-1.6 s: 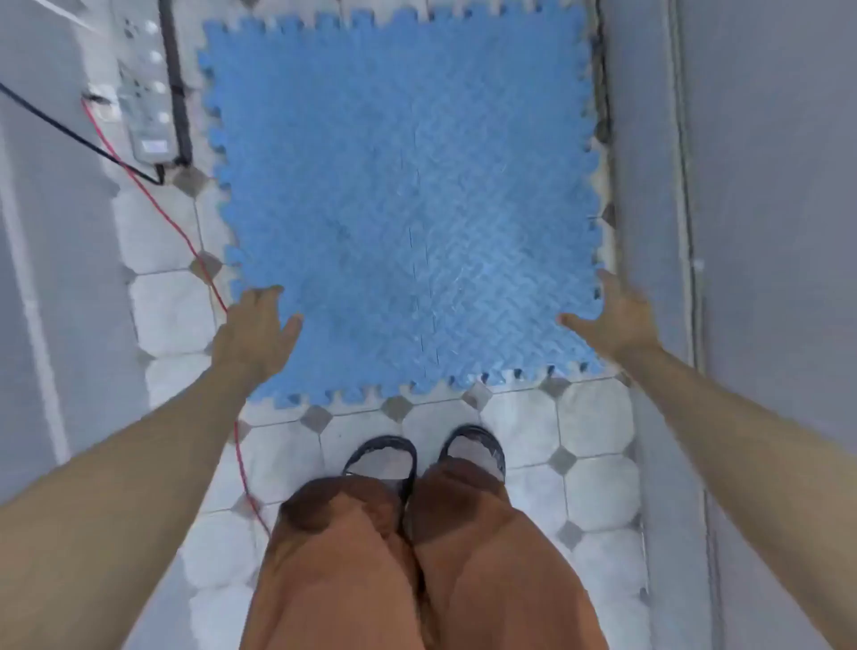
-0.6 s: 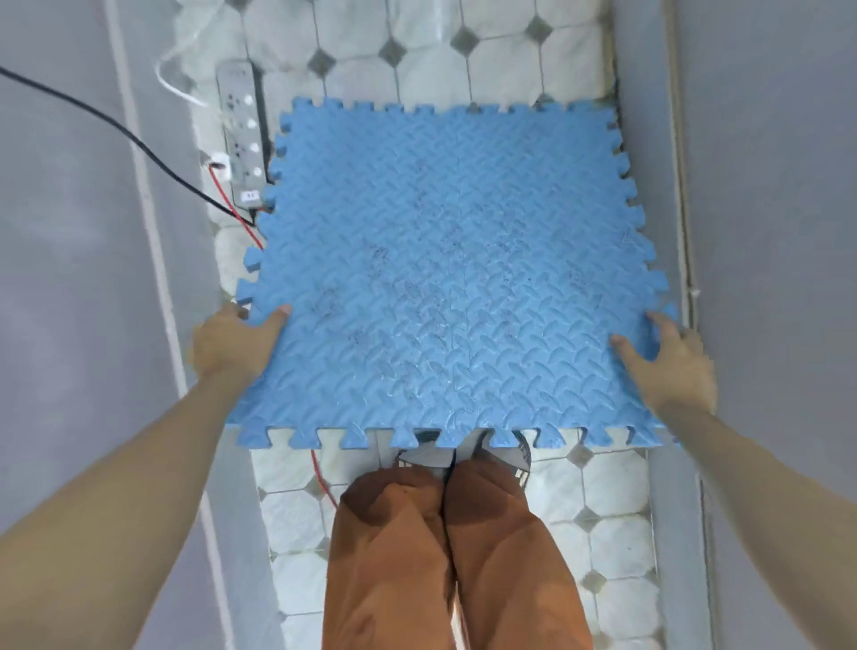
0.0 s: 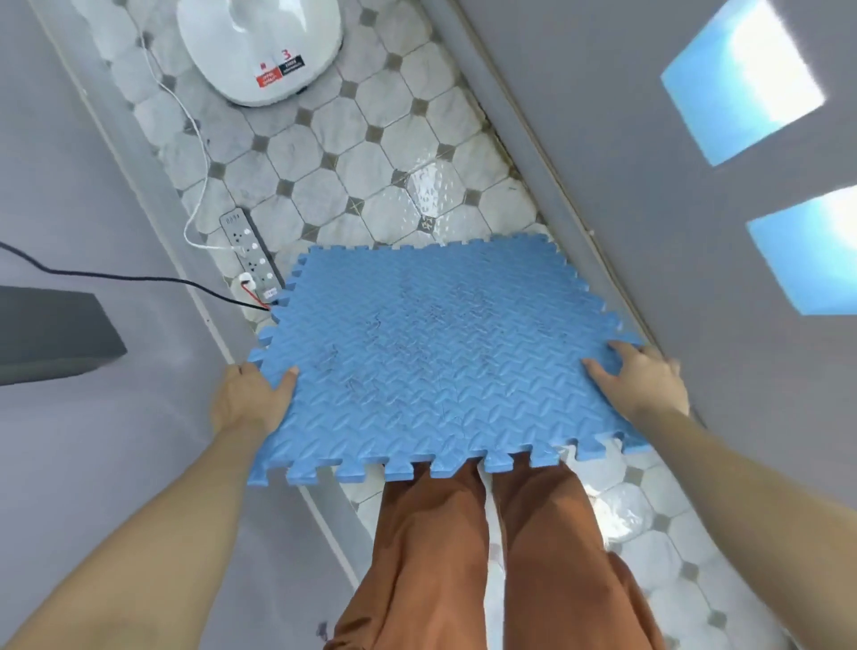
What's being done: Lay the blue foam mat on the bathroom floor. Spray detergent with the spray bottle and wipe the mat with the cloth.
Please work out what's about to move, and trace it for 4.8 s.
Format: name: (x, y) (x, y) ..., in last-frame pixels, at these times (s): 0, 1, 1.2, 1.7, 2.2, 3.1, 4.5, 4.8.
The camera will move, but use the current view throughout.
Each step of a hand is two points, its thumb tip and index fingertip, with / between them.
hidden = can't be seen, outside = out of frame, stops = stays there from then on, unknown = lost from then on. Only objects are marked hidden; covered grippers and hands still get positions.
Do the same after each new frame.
blue foam mat: (439, 342) outside outside outside outside outside stops
left hand: (292, 368)/(250, 367) (709, 604)/(685, 529) outside/(764, 628) outside (693, 617)/(735, 598) outside unknown
right hand: (588, 359)/(612, 344) outside outside outside outside outside unknown

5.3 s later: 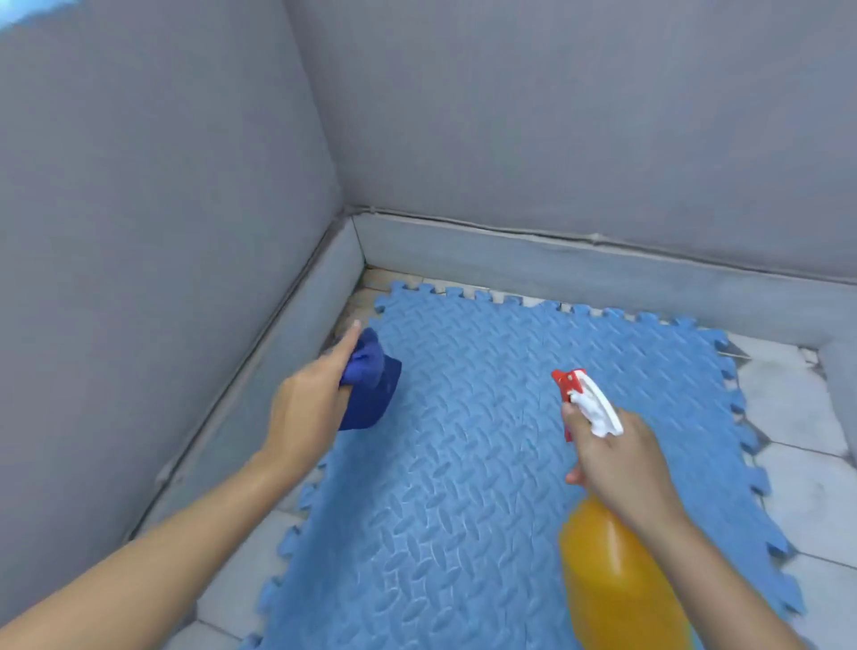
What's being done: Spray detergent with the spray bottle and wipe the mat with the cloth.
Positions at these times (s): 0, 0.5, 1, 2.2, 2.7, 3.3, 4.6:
dark blue cloth: (367, 382) (395, 437) (391, 446) (397, 436) (392, 440) (416, 448) (450, 481)
yellow spray bottle: (619, 563) (602, 560) (597, 599) outside outside outside outside
left hand: (335, 378)/(357, 325) (396, 488)/(412, 437) (393, 486)/(397, 426) (395, 469)/(403, 418) (390, 470)/(403, 421) (431, 467)/(440, 424) (464, 499)/(480, 452)
right hand: (566, 408)/(573, 441) (519, 409)/(525, 424) (502, 446)/(525, 479) (680, 563)/(697, 592) outside outside outside

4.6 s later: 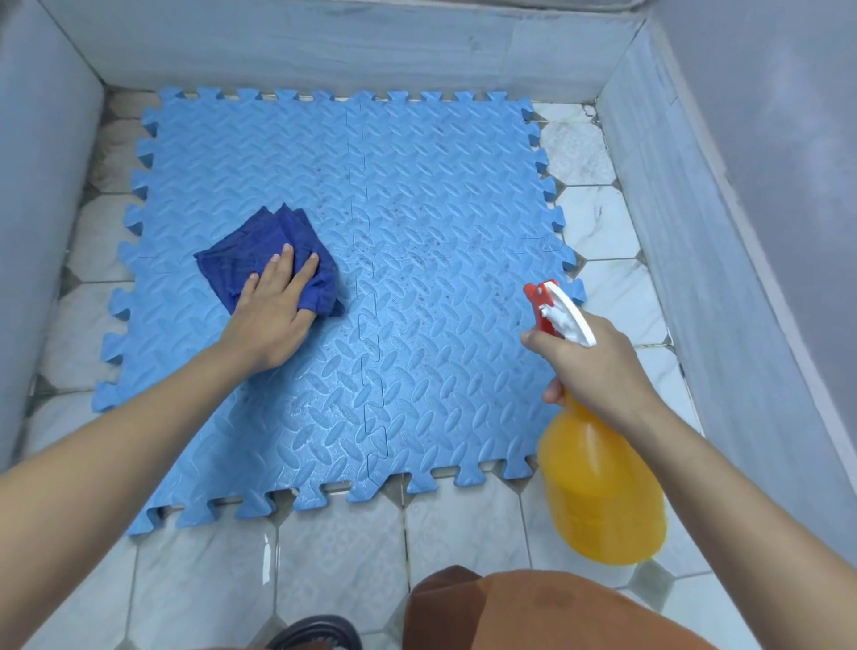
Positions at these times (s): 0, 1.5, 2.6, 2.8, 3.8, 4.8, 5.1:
dark blue cloth: (268, 264) (360, 287) (360, 287) (360, 287) (245, 195) (264, 181) (222, 180)
yellow spray bottle: (599, 462) (715, 485) (717, 494) stops
left hand: (306, 300)/(311, 251) (626, 319)/(663, 251) (633, 298)/(623, 221) (549, 239)/(528, 167) (281, 208)/(254, 178) (258, 219)/(248, 187) (282, 201)/(236, 173)
right hand: (526, 332)/(546, 348) outside (653, 401)/(750, 370) (605, 310)/(689, 276) (374, 211)/(388, 177) (366, 219)/(370, 180) (462, 227)/(470, 198)

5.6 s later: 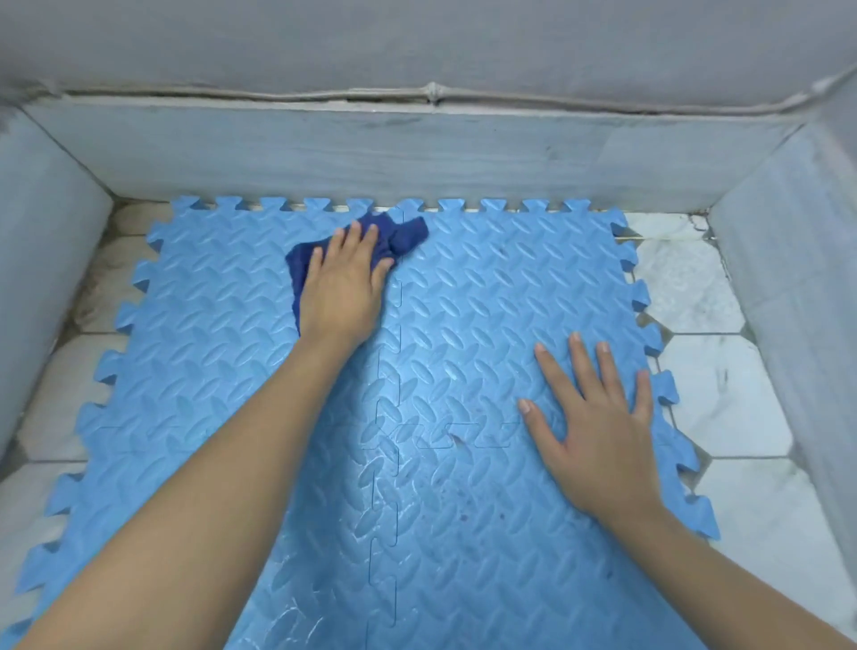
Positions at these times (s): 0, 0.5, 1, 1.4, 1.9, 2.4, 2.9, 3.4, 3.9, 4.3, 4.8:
dark blue cloth: (348, 257) (405, 276) outside outside (141, 648) (441, 371) (601, 322) (592, 280) (480, 547) (690, 465) (598, 644)
left hand: (384, 260)/(370, 230) (444, 284)/(449, 251) outside outside/(291, 589) outside/(241, 568) (471, 347)/(470, 311) (606, 315)/(604, 282) (584, 279)/(584, 246) (478, 588)/(499, 523) (672, 452)/(675, 400) outside/(603, 586)
right hand: (530, 402)/(545, 349) (529, 404)/(546, 353) (528, 401)/(549, 351) (377, 617)/(388, 530) (376, 620)/(377, 540) (614, 555)/(641, 494) (616, 550)/(641, 490) (619, 555)/(641, 496) (659, 587)/(661, 531) outside/(741, 646) outside/(750, 649)

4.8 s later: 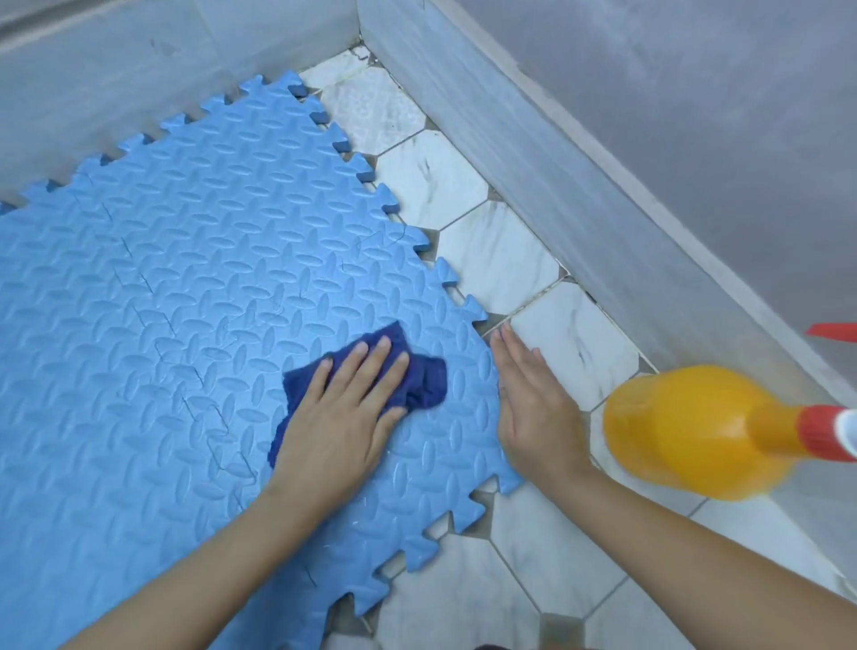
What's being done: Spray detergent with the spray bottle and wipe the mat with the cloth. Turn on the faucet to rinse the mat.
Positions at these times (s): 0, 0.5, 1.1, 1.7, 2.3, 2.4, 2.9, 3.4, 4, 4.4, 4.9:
dark blue cloth: (355, 389) (323, 497) (315, 520) (74, 503) (32, 476) (29, 480) hidden hidden hidden hidden hidden
left hand: (398, 403)/(397, 362) (343, 552)/(367, 496) (347, 556)/(366, 503) (188, 469)/(187, 415) (151, 439)/(122, 394) (157, 447)/(124, 400) unknown
right hand: (517, 385)/(502, 336) (515, 383)/(502, 335) (497, 386)/(494, 330) (322, 388)/(315, 336) (317, 377)/(305, 332) (316, 385)/(306, 340) unknown

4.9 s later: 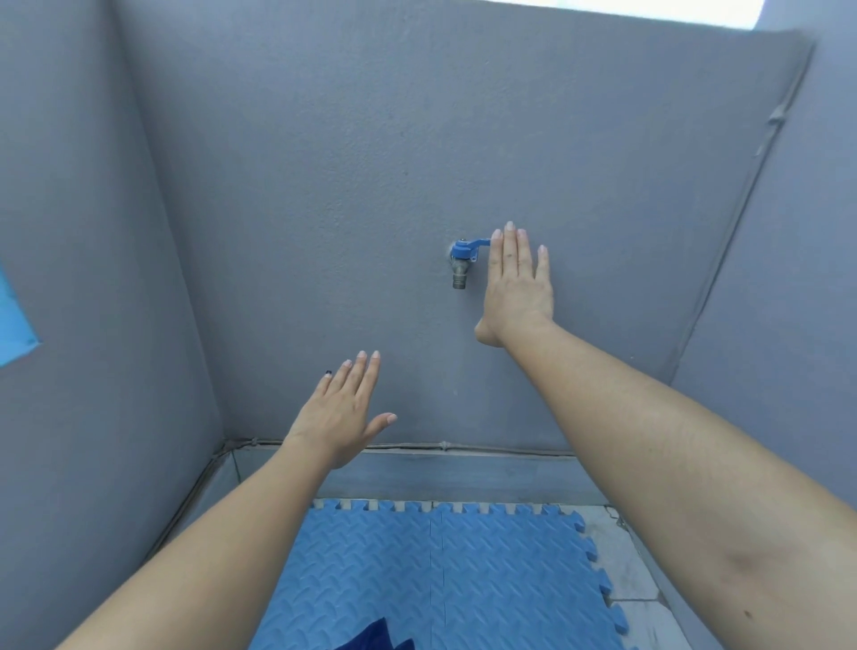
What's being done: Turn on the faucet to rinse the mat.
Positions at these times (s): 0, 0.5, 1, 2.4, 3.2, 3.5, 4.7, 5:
dark blue cloth: (375, 639) (375, 639) (329, 548) (416, 601) outside outside outside (573, 605)
left hand: (394, 408)/(374, 350) (410, 587)/(391, 523) (325, 541)/(309, 524) (391, 637)/(388, 599) outside outside outside (573, 599)/(571, 570)
right hand: (487, 320)/(505, 234) (501, 579)/(523, 526) outside/(524, 616) outside/(538, 613) outside/(537, 611) outside outside outside

